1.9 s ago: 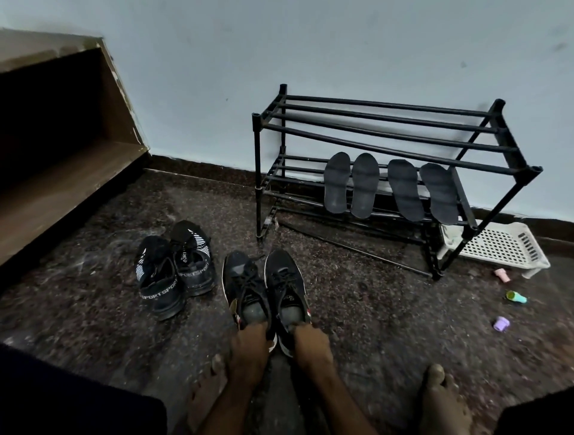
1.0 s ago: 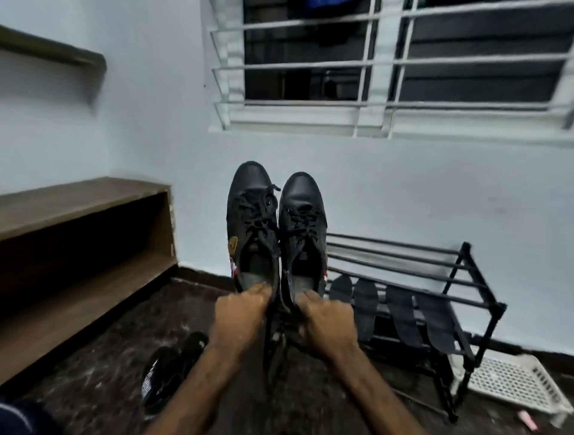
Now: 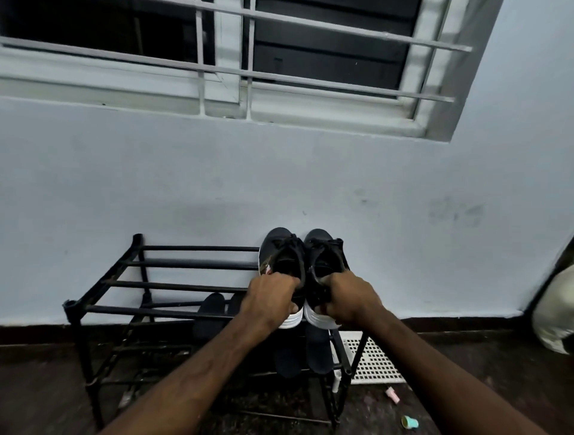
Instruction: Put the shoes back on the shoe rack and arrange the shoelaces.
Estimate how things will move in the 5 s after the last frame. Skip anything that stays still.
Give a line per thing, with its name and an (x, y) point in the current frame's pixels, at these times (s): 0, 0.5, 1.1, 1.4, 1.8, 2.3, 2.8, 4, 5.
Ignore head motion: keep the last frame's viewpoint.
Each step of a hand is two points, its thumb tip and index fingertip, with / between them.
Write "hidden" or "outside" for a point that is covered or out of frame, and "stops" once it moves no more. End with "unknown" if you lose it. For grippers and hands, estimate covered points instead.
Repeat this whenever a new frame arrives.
black sneaker with white sole: (325, 271) (325, 284) hidden hidden hidden hidden hidden (323, 268) (323, 268)
black sport shoe with white stripes: outside outside outside outside outside outside outside (138, 266) (139, 274)
black sport shoe with white stripes: outside outside outside outside outside outside outside (188, 262) (187, 271)
left hand: (296, 301)/(296, 286) (281, 278)/(269, 262) outside unknown
right hand: (317, 306)/(316, 292) (298, 277)/(307, 264) outside unknown

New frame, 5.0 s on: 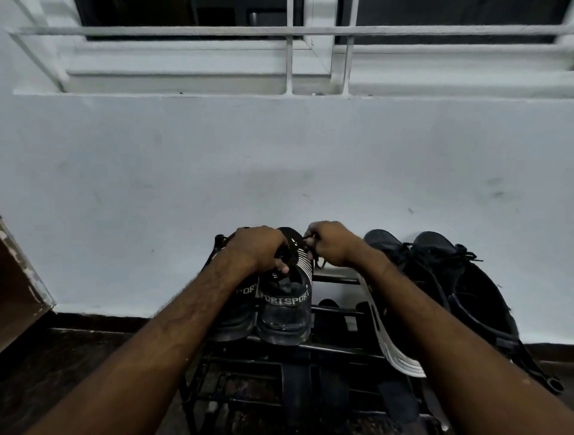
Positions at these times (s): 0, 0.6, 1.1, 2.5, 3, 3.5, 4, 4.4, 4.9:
left hand: (288, 269)/(288, 250) (284, 229)/(270, 231) (289, 233)/(289, 244) (273, 244)/(274, 240) (249, 211)/(252, 211) (238, 266)/(239, 245) (236, 253)/(230, 251) (230, 222)/(224, 232) (238, 228)/(241, 226)
right hand: (308, 241)/(305, 245) (278, 252)/(299, 256) (299, 238)/(294, 251) (282, 267)/(279, 270) (292, 272)/(281, 271) (243, 263)/(244, 239) (256, 225)/(258, 241) (249, 218)/(249, 230) (245, 226)/(242, 231)

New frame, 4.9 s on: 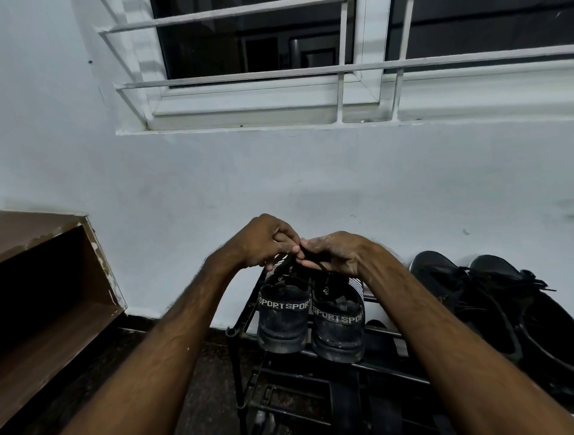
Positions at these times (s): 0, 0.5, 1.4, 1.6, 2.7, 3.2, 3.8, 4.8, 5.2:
left hand: (295, 248)/(298, 246) (296, 245)/(287, 238) (280, 253)/(282, 251) (278, 253)/(283, 251) (260, 293)/(274, 283) (328, 225)/(331, 203) (459, 290)/(451, 267) (453, 300)/(444, 288) (448, 303)/(445, 291)
right hand: (300, 247)/(298, 251) (329, 262)/(322, 260) (279, 273)/(287, 281) (287, 278)/(290, 269) (337, 324)/(356, 315) (394, 248)/(383, 241) (483, 306)/(471, 287) (470, 278)/(479, 285) (493, 296)/(483, 293)

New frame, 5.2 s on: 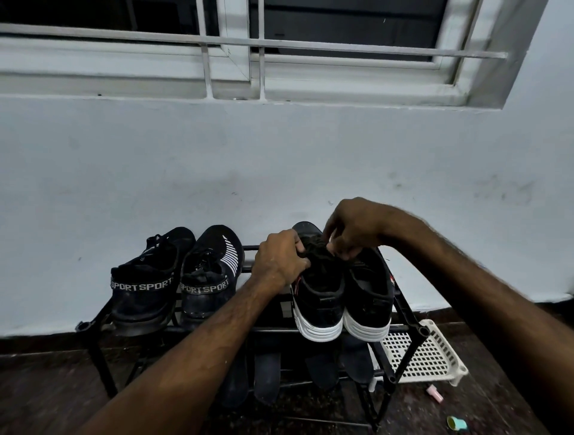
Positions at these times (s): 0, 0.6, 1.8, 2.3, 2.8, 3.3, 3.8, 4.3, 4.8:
black sneaker with white sole: (316, 283) (316, 283) (316, 283) (316, 283) (316, 283) (318, 282) (319, 282) (310, 278) (282, 281)
black sneaker with white sole: (365, 285) (365, 285) (365, 285) (365, 285) (365, 285) (362, 282) (367, 282) (358, 277) (331, 279)
left hand: (305, 262)/(302, 252) (308, 270)/(303, 250) (347, 247)/(349, 245) (358, 223)/(358, 226) (347, 231)/(348, 226) (335, 271)/(296, 243) (332, 275)/(292, 256) (294, 284)/(273, 263) (266, 282)/(262, 282)
right hand: (329, 249)/(324, 248) (347, 277)/(353, 274) (375, 244)/(373, 240) (365, 239)/(357, 234) (388, 262)/(372, 263) (375, 280)/(374, 237) (381, 265)/(387, 270) (371, 271)/(365, 260) (346, 268)/(333, 257)

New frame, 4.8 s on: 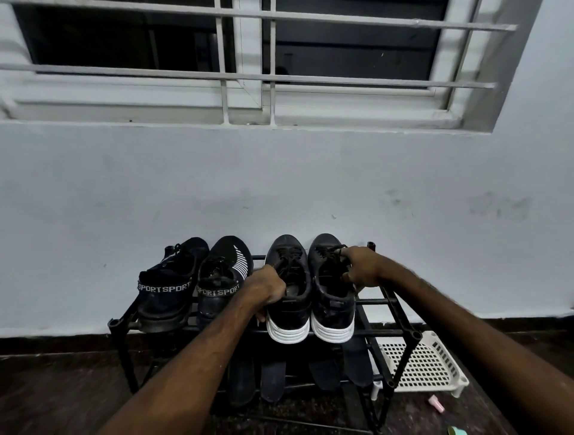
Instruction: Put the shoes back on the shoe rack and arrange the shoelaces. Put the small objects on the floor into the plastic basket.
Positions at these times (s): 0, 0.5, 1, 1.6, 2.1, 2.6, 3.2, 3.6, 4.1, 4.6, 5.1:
black sneaker with white sole: (332, 287) (332, 288) (333, 289) (331, 285) (319, 270) stops
small pink plastic cap: (436, 404) (436, 404) (436, 404) (436, 404) (436, 404) (436, 404) (436, 404) (436, 404) (436, 404) (427, 417) (421, 430)
small turquoise plastic cap: (457, 431) (457, 431) (457, 431) (457, 431) (457, 431) (457, 431) (457, 431) (457, 434) outside outside outside
small purple plastic cap: hidden hidden hidden outside outside outside hidden hidden hidden hidden (463, 434)
left hand: (273, 288)/(269, 288) (273, 290)/(271, 295) (299, 238)/(292, 215) (316, 299)/(297, 278) (448, 326)/(435, 320) (518, 343)/(510, 332) (466, 406)/(462, 391) (419, 415)/(424, 383) (411, 412)/(420, 384) (411, 415)/(422, 384) (413, 409)/(424, 386)
right hand: (346, 277)/(335, 267) (349, 278)/(335, 265) (328, 249)/(342, 248) (342, 319)/(334, 305) (442, 316)/(439, 298) (513, 367)/(516, 364) outside (457, 413)/(454, 406) (432, 426)/(436, 403) (431, 428)/(438, 411) outside/(421, 414)

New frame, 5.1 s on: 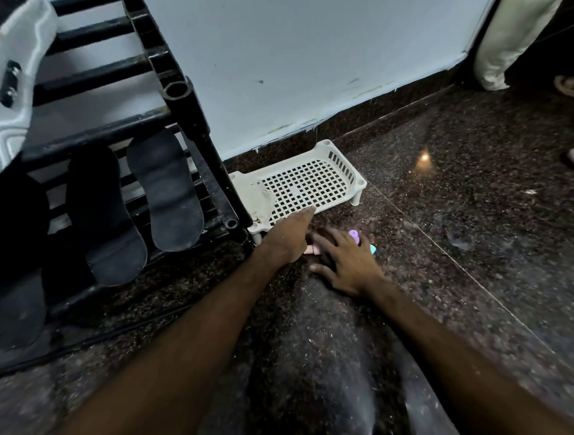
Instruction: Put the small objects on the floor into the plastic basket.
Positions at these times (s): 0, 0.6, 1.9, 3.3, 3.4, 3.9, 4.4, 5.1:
white plastic basket: (298, 190) (301, 191) (363, 279) stops
small pink plastic cap: (312, 250) (342, 267) (396, 288) (396, 288) (396, 288) (396, 288) (396, 288) hidden
small turquoise plastic cap: (372, 249) hidden hidden (413, 266) stops
small purple plastic cap: (353, 236) hidden (386, 257) stops
crumpled white tissue: (257, 201) (257, 201) hidden (311, 268) (314, 273) (325, 291) (332, 285) (346, 300)
left hand: (301, 233)/(311, 203) (297, 240)/(313, 205) (321, 275)/(329, 269) (302, 245)/(315, 250) (305, 248)/(315, 252) (327, 282)/(324, 274) (342, 289)/(339, 265) (344, 326)/(343, 301)
right hand: (310, 263)/(312, 233) (333, 266)/(336, 245) (361, 280)/(354, 252) (317, 290)/(313, 262) (307, 298)/(313, 261) (343, 259)/(341, 270) (357, 274)/(339, 288) (358, 283)/(355, 274)

